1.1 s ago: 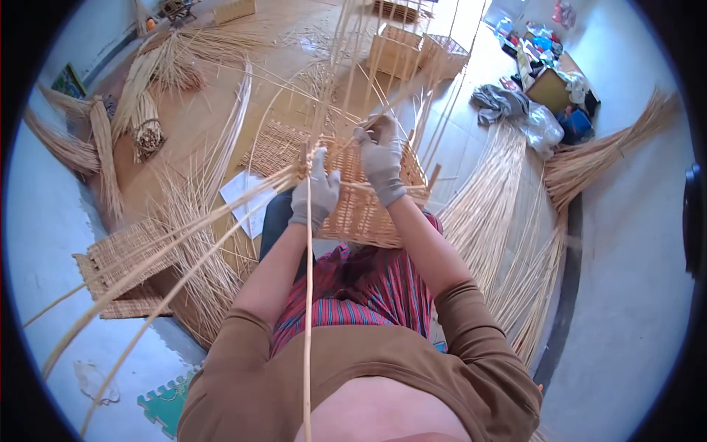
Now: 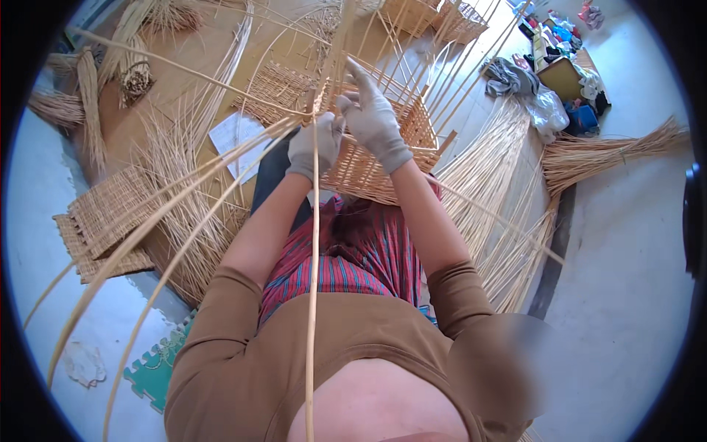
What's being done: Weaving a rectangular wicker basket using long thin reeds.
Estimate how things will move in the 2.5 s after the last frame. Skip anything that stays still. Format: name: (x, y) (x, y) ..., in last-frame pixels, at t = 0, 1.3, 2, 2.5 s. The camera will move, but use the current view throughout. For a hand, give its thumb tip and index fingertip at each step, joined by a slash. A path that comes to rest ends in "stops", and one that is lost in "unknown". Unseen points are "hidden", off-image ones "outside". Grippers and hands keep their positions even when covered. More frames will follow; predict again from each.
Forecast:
long thin weaving reed: (433, 181) (378, 139) (436, 162) (415, 144)
left hand: (341, 124)/(331, 121) (340, 122)/(331, 130) (385, 133)/(373, 127) (392, 129)/(377, 139)
right hand: (340, 99)/(353, 64) (387, 91)/(412, 58) (450, 161)/(455, 160) (454, 141)/(453, 133)

